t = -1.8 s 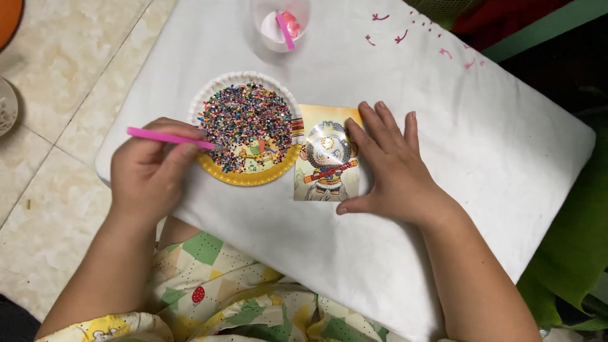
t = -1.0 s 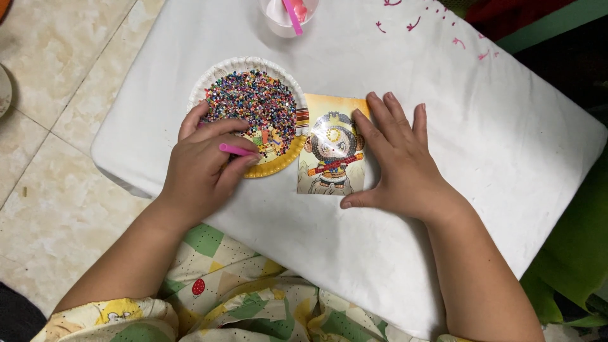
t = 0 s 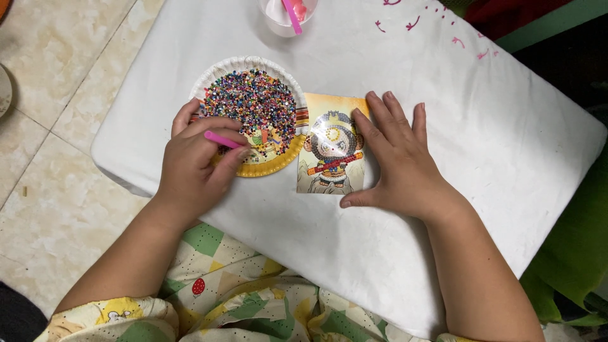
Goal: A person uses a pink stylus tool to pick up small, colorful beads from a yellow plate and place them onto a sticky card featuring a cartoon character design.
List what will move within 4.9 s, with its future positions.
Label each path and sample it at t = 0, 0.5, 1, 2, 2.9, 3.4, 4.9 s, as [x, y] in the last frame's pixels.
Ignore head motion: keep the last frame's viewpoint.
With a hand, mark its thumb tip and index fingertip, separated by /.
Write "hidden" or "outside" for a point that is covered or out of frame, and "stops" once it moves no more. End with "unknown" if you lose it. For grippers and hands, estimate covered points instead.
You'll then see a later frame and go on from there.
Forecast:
pink stylus pen: [228, 143] [232, 144] [241, 127] [331, 110] [198, 61] [207, 71] [205, 113]
left hand: [249, 148]/[242, 149] [249, 146]/[239, 151] [266, 137]/[262, 136] [334, 124]/[319, 121] [222, 82]/[219, 82] [226, 86]/[226, 88] [226, 121]/[217, 112]

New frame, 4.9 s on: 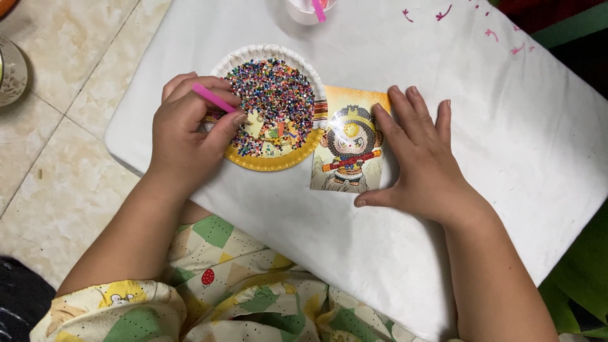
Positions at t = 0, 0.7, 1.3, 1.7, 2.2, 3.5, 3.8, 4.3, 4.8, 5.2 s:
pink stylus pen: [220, 104] [274, 93] [347, 106] [346, 109] [253, 82] [345, 85] [346, 81] [348, 81] [347, 88] [348, 89]
left hand: [242, 113]/[234, 103] [298, 115]/[294, 103] [352, 122]/[345, 115] [350, 126]/[343, 115] [271, 98]/[271, 98] [348, 100]/[345, 99] [353, 95]/[349, 95] stops

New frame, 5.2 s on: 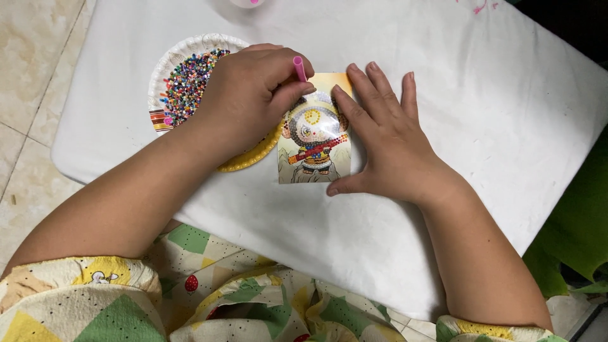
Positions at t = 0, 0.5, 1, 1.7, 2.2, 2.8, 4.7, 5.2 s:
pink stylus pen: [301, 72] [300, 73] [295, 66] [292, 64] [310, 96] [309, 97] hidden hidden
left hand: [309, 83]/[305, 82] [311, 84]/[302, 83] [306, 77]/[302, 76] [307, 80]/[301, 73] [319, 111]/[300, 111] [317, 113]/[299, 112] unknown

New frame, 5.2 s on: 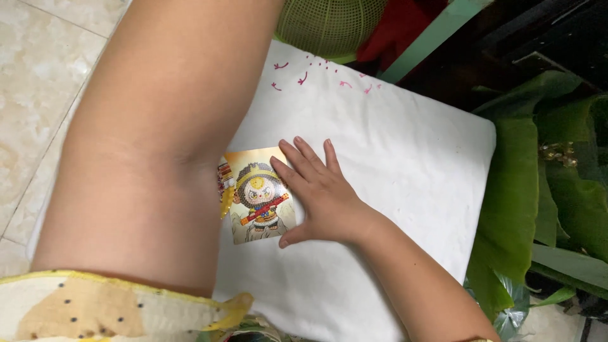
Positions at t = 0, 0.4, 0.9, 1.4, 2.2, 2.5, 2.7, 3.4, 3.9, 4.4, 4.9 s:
pink stylus pen: hidden hidden outside outside [161, 199] [154, 194] [153, 179] [149, 172] [88, 170] [94, 194] [115, 197]

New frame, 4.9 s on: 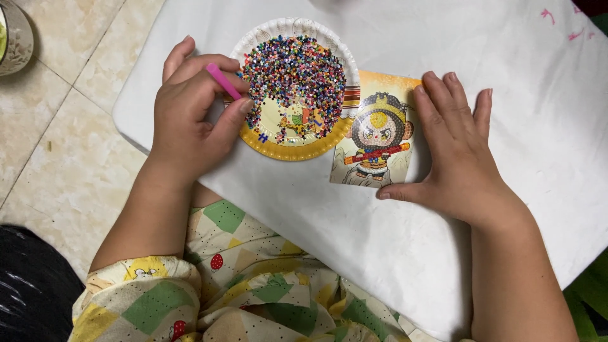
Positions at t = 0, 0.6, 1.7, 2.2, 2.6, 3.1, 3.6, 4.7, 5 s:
pink stylus pen: [229, 87] [227, 86] [238, 104] [237, 103] [235, 98] [385, 102] [379, 102] [375, 85] [273, 41]
left hand: [249, 98]/[242, 94] [251, 97]/[243, 96] [259, 108]/[254, 108] [259, 110]/[253, 107] [266, 106]/[260, 96] [390, 117]/[378, 111] [383, 116]/[375, 110] [387, 107]/[377, 95] [289, 36]/[288, 44]

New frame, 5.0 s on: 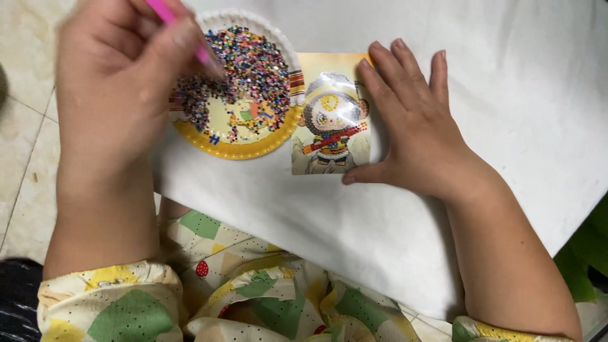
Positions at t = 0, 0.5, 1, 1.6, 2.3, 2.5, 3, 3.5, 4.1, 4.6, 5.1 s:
pink stylus pen: [185, 34] [195, 58] [206, 61] [202, 59] [189, 76] [194, 74] [185, 75] [317, 64] [331, 72] [256, 31] [169, 66]
left hand: [202, 27]/[203, 36] [219, 70]/[232, 60] [231, 70]/[226, 63] [216, 65]/[215, 63] [215, 83]/[210, 78] [219, 85]/[212, 80] [214, 84]/[207, 73] [334, 90]/[324, 84] [345, 94]/[331, 83] [284, 47]/[278, 41] [194, 79]/[191, 71]

